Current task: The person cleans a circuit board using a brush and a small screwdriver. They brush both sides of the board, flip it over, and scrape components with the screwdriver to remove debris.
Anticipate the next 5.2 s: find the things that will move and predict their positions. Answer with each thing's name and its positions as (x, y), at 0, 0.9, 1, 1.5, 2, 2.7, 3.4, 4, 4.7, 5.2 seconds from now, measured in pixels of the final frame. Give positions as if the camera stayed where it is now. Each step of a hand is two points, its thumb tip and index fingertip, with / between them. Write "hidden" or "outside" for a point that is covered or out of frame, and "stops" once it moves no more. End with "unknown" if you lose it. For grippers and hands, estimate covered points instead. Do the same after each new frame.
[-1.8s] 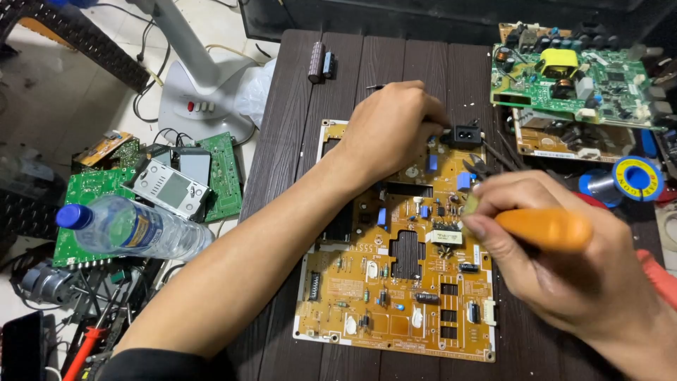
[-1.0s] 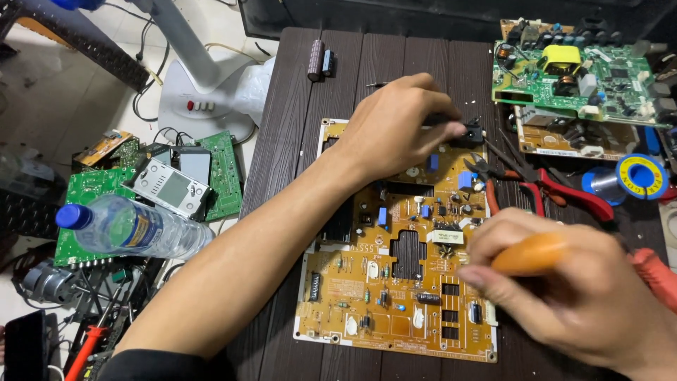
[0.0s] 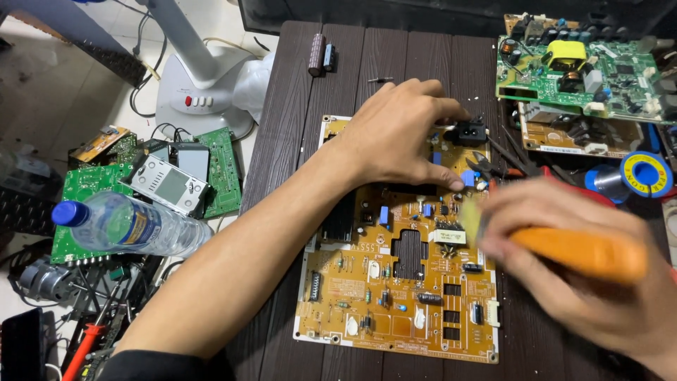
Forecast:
orange-handled brush: (550, 243) (534, 290) (522, 302) (543, 265) (525, 299) (486, 354) outside (513, 373) (470, 373) outside
left hand: (459, 196)/(464, 112) (462, 191)/(465, 114) (461, 190)/(464, 114) (460, 185)/(466, 112) (456, 173)/(467, 113) stops
right hand: (493, 243)/(486, 255) (473, 294)/(475, 288) (458, 325)/(470, 319) (487, 262)/(492, 260) (466, 286)/(474, 271) (428, 370)/(437, 348) outside (452, 377)/outside outside/(413, 355) outside/(402, 377)

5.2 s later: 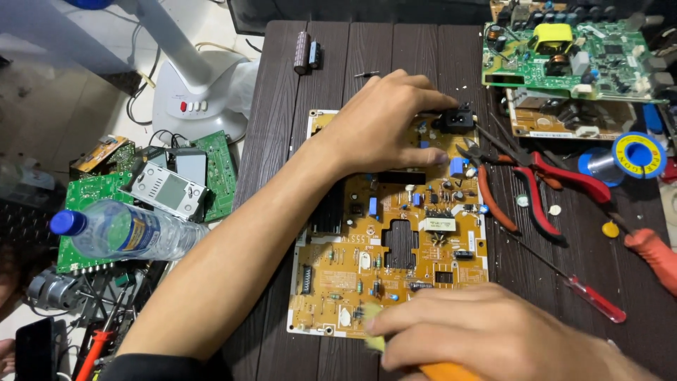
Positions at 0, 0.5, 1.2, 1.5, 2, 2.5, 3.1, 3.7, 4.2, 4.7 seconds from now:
orange-handled brush: (439, 368) (499, 255) (560, 237) (560, 213) (592, 167) (533, 166) (531, 168) (518, 179) (574, 187) (487, 171)
left hand: (444, 161)/(455, 101) (443, 158)/(457, 101) (441, 157)/(456, 103) (442, 157)/(458, 102) (440, 161)/(455, 102) (440, 160)/(456, 105) (441, 160)/(456, 106) (442, 156)/(455, 108) (452, 173)/(454, 101) (444, 165)/(454, 104)
right hand: (417, 372)/(392, 362) (477, 256)/(520, 279) (486, 235)/(470, 234) (490, 209)/(474, 208) (548, 144)/(545, 157) (507, 164)/(501, 168) (502, 164)/(498, 168) (478, 183)/(474, 175) (508, 182)/(493, 180) (485, 180)/(495, 154)

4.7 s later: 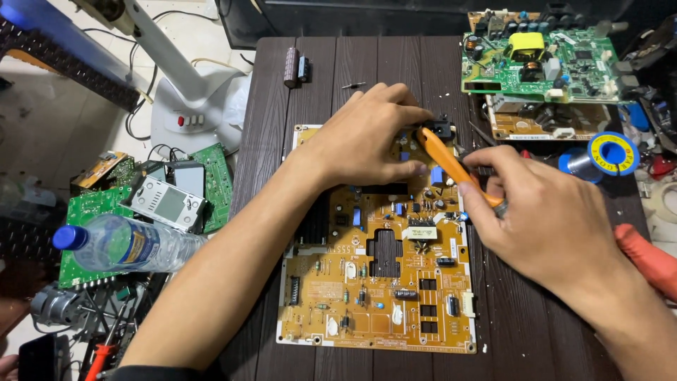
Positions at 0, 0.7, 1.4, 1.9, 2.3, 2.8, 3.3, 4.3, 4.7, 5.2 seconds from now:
orange and green circuit board: (376, 241) (376, 241) (367, 236) (366, 238) (371, 243) (371, 246) (381, 232) (323, 198) (344, 194) (344, 186)
orange-handled brush: (465, 178) (478, 181) (485, 167) (483, 173) (491, 166) (483, 180) (484, 184) (466, 162) (468, 162) (473, 180)
left hand: (425, 173)/(433, 114) (429, 175)/(428, 113) (418, 162)/(421, 124) (446, 118)/(410, 114) (448, 121)/(407, 136) (445, 143)/(413, 131) (449, 93)/(426, 88) outside (298, 3)/outside (341, 35)/(358, 13)
right hand: (464, 187)/(473, 162) (458, 197)/(489, 155) (483, 187)/(499, 160) (477, 190)/(502, 176) (479, 172)/(499, 130) (468, 181)/(490, 152) (513, 193)/(489, 157) (434, 209)/(452, 182) (435, 216)/(450, 184) (459, 195)/(462, 171)

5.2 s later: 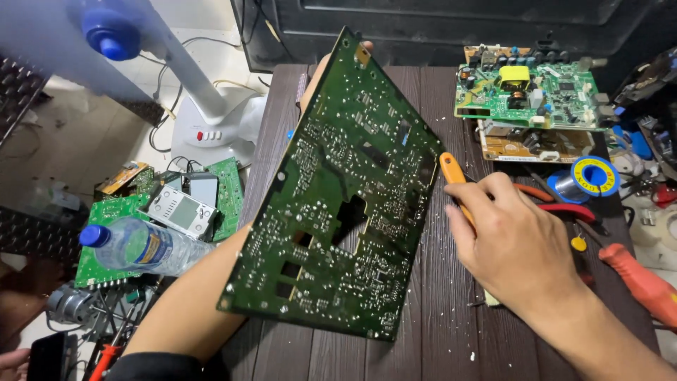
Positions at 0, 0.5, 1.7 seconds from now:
orange and green circuit board: (341, 201) (359, 204) (382, 237)
orange-handled brush: (463, 201) (460, 216) (460, 216)
left hand: (343, 70)/(358, 51) (364, 74)/(371, 61) (313, 169)/(319, 162)
right hand: (450, 215)/(453, 193) (420, 292)/(424, 179) (411, 377)/(365, 323)

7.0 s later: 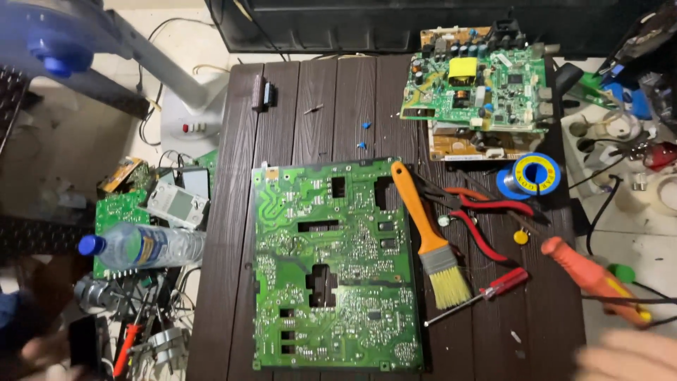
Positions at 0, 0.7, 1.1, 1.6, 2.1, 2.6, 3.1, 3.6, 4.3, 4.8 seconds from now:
orange-handled brush: (428, 235) (428, 235) (434, 233) (444, 243) (428, 275) (433, 287) (439, 379) (440, 374) (457, 376) (474, 297)
small metal bit: (313, 109) (313, 109) (313, 109) (313, 109) (313, 109) (313, 109) (313, 110) (253, 123) (253, 133) (251, 137)
left hand: (94, 339)/(101, 318) (426, 210)/(404, 153) (405, 186)/(403, 153) (373, 166)/(389, 144) (382, 169)/(392, 154) (383, 167)/(392, 152) (303, 113)/(305, 105) (248, 128)/(250, 123) (245, 138)/(250, 125) (381, 233)/(347, 155)

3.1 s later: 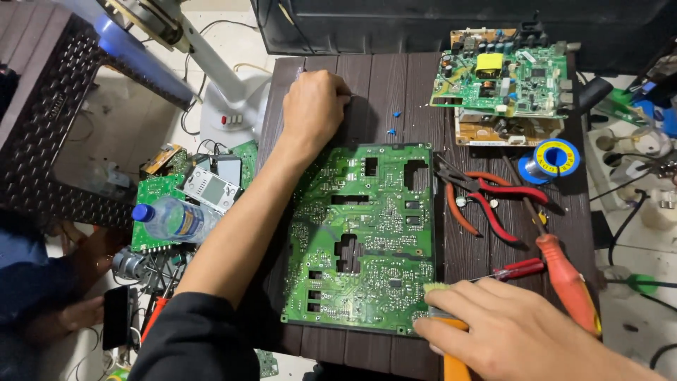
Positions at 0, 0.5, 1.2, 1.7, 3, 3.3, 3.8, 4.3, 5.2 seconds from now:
orange and green circuit board: (361, 235) (361, 235) (361, 235) (363, 235) (347, 186) (349, 225) stops
orange-handled brush: (453, 341) (454, 340) (471, 337) (491, 272) (505, 255) (509, 245) (509, 243) (491, 234) (453, 275)
small metal bit: (350, 96) (297, 104) (298, 111) stops
left hand: (342, 98)/(345, 91) (294, 107)/(295, 103) (291, 114)/(295, 105) (408, 199)/(381, 131) (330, 206)/(292, 184) (343, 270)/(337, 271) (363, 301)/(354, 302) (415, 319)/(363, 226) (410, 319)/(370, 242)
right hand: (437, 357)/(427, 327) (445, 357)/(430, 325) (449, 331)/(433, 300) (473, 287)/(522, 295) (484, 269)/(532, 282) (490, 259)/(540, 276) (498, 252)/(498, 263) (436, 263)/(448, 240) (404, 283)/(412, 272)

